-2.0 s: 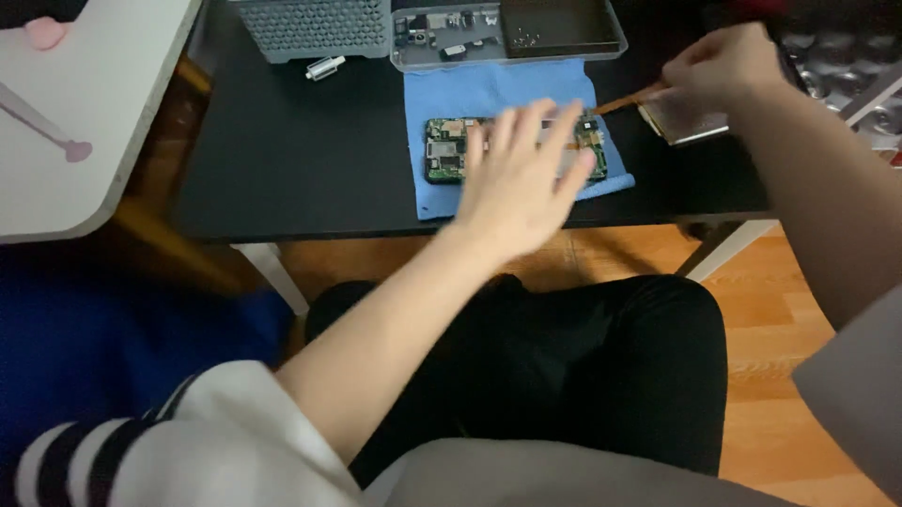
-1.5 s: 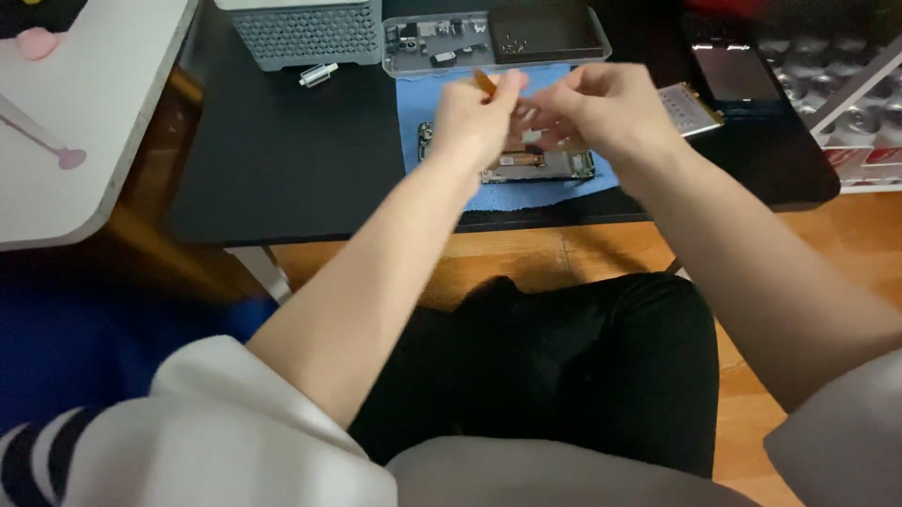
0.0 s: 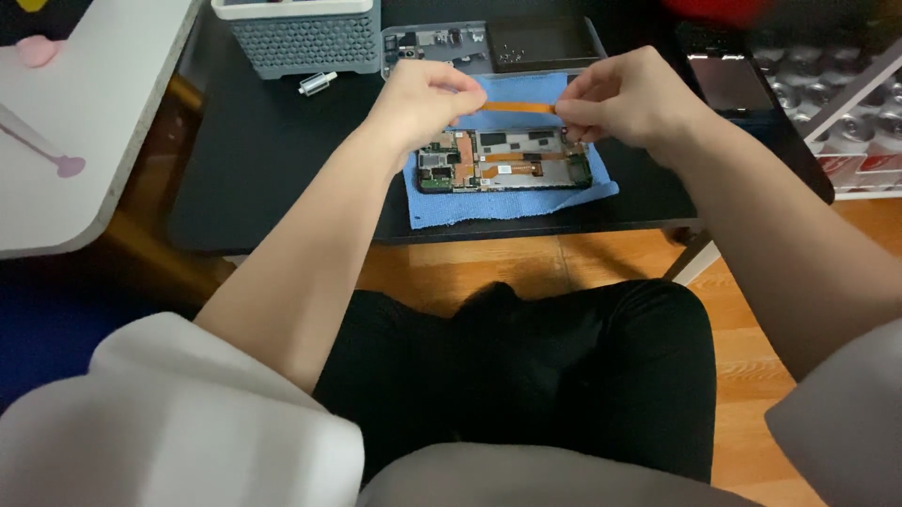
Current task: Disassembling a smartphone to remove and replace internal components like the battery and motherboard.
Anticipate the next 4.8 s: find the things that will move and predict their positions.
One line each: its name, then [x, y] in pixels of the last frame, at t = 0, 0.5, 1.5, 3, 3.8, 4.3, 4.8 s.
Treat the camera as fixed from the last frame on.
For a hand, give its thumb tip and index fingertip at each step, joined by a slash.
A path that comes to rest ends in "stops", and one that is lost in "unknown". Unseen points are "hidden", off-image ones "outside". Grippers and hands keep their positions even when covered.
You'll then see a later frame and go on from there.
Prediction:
orange flex ribbon cable: [519, 107] [529, 129] [521, 140] [522, 146] [529, 144] stops
left hand: [483, 95]/[485, 97] [488, 133]/[488, 134] [473, 138]/[468, 129] [468, 140]/[470, 135] [485, 145]/[480, 107] [508, 160]/[522, 117] [546, 156]/[551, 132]
right hand: [558, 114]/[559, 115] [573, 124]/[571, 117] [563, 125]/[566, 123] [558, 137]/[564, 132] [570, 128]/[576, 122] [569, 134]/[575, 130] [561, 136]/[571, 132]

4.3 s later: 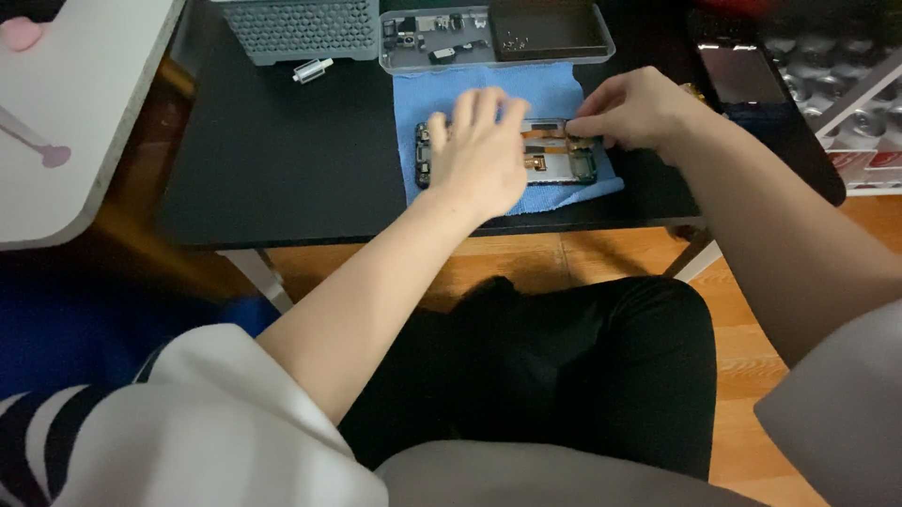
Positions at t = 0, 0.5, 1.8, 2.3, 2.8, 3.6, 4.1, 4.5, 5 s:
silver phone battery with yellow edge: [697, 102] [697, 102] [697, 102] [697, 102] [666, 115] [666, 78] [560, 114] [559, 136] [539, 137]
left hand: [511, 154]/[526, 108] [550, 150]/[556, 124] [559, 157]/[558, 126] [560, 159]/[560, 131] [584, 169]/[590, 147] [577, 136]/[592, 143] [480, 83]/[496, 89] [557, 61]/[532, 124] [520, 112]/[524, 137]
right hand: [574, 127]/[581, 123] [566, 128]/[576, 125] [568, 125]/[575, 129] [565, 130]/[580, 123] [666, 132]/[715, 110] [700, 60]/[690, 54] [563, 58]/[561, 86] [547, 78]/[543, 92] [587, 135]/[601, 148]

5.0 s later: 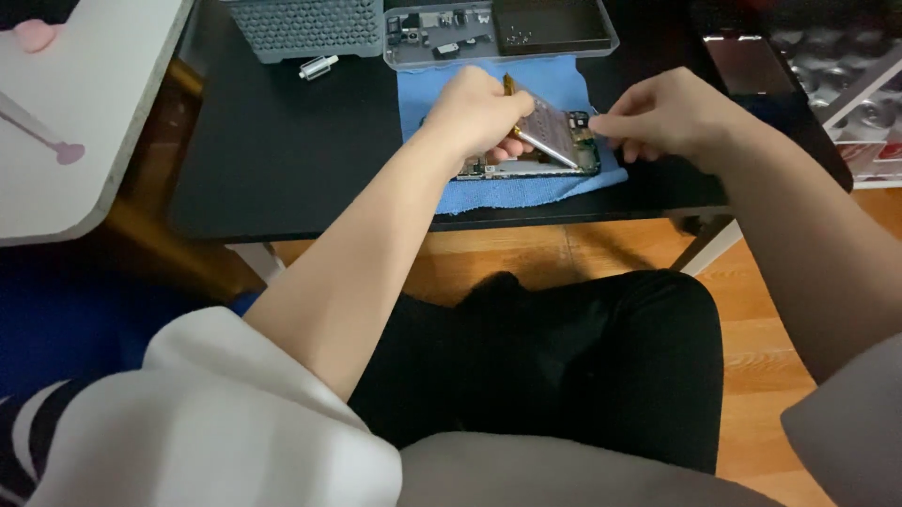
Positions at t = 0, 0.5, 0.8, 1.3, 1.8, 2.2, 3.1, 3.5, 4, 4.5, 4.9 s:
silver phone battery with yellow edge: [543, 130] [537, 137] [540, 143] [529, 141] [530, 144] [493, 126] stops
left hand: [523, 105]/[527, 130] [524, 126]/[485, 135] [532, 134]/[507, 147] [583, 187]/[562, 134] [578, 195]/[569, 136] [583, 203]/[570, 138] [479, 114]/[481, 120] [481, 114]/[478, 121] [474, 113]/[478, 123] [480, 123]/[504, 69] [582, 136]/[568, 95]

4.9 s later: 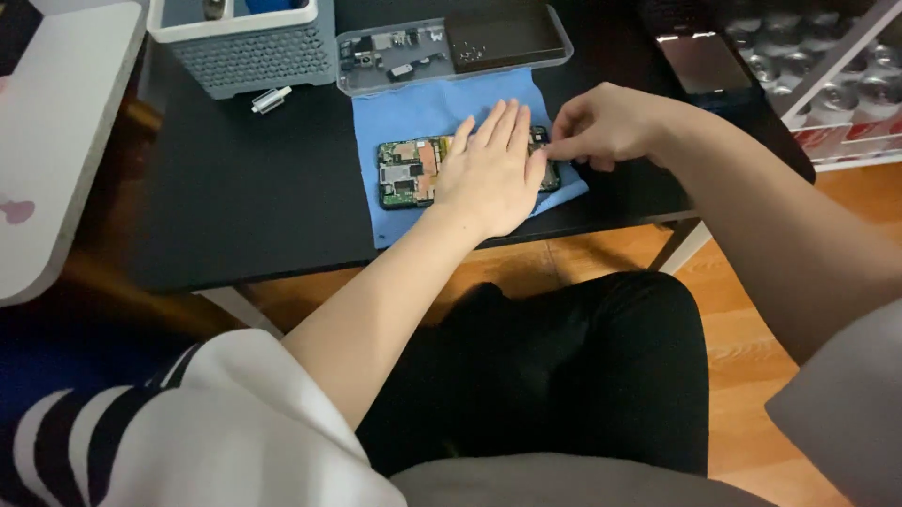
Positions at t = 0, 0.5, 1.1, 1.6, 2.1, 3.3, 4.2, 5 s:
left hand: [542, 151]/[526, 109] [531, 154]/[537, 137] [535, 170]/[542, 166] [541, 169]/[540, 159] [544, 169]/[544, 153] [537, 169]/[545, 154] [537, 168]/[540, 160] [543, 158]/[534, 162]
right hand: [541, 154]/[558, 159] [548, 153]/[561, 160] [581, 49]/[579, 42] [562, 44]/[559, 31] [562, 40]/[559, 23] [566, 33]/[561, 16] [551, 5]/outside [562, 140]/[561, 144]

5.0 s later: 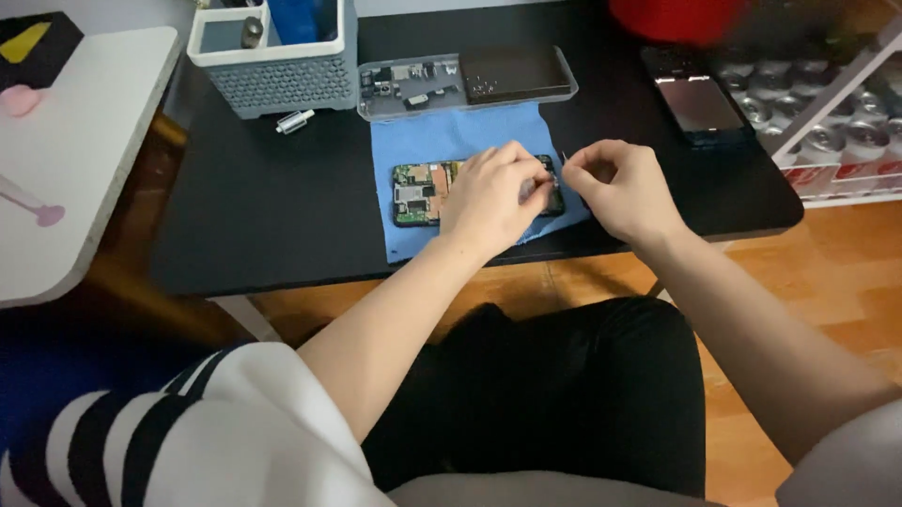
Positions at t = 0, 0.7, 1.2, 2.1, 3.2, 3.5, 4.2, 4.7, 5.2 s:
small silver screwdriver: [565, 158] [565, 158] [565, 158] [565, 158] [565, 158] [565, 158] [565, 158] [582, 144] [560, 161]
left hand: [550, 184]/[541, 187] [545, 184]/[545, 192] [544, 185]/[544, 195] [549, 186]/[546, 194] [546, 182]/[542, 189] [544, 179]/[537, 197] [534, 173]/[544, 190] stops
right hand: [568, 169]/[567, 172] [560, 176]/[560, 178] [560, 179]/[557, 181] [562, 180]/[557, 183] [556, 190]/[552, 190] [587, 168]/[586, 153] [576, 163]/[591, 169] [589, 146]/[590, 151] [570, 149]/[570, 156]

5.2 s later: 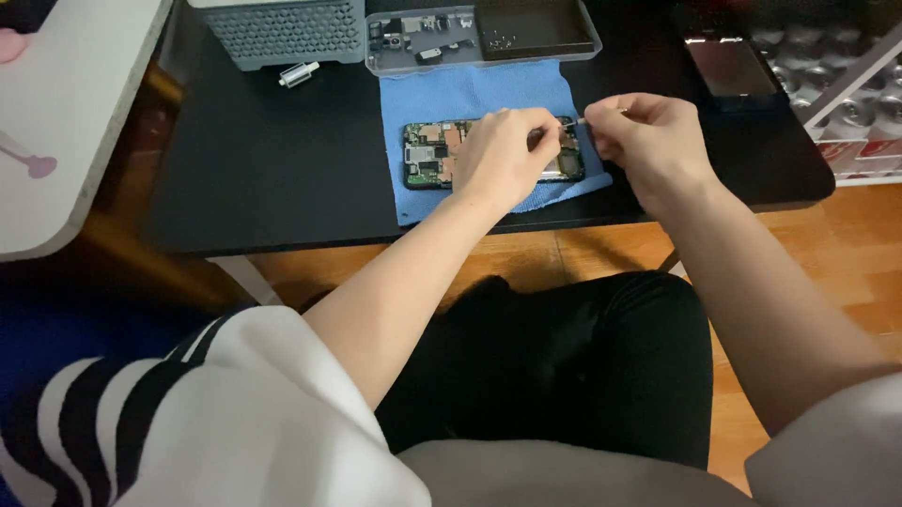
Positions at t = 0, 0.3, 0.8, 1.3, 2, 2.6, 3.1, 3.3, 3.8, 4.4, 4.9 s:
right hand: [589, 112]/[588, 119] [585, 109]/[586, 117] [595, 85]/[576, 111] [603, 80]/[578, 108] [601, 82]/[574, 112] [600, 83]/[575, 112] [600, 86]/[575, 114] [603, 81]/[576, 111] [602, 85]/[576, 112] stops

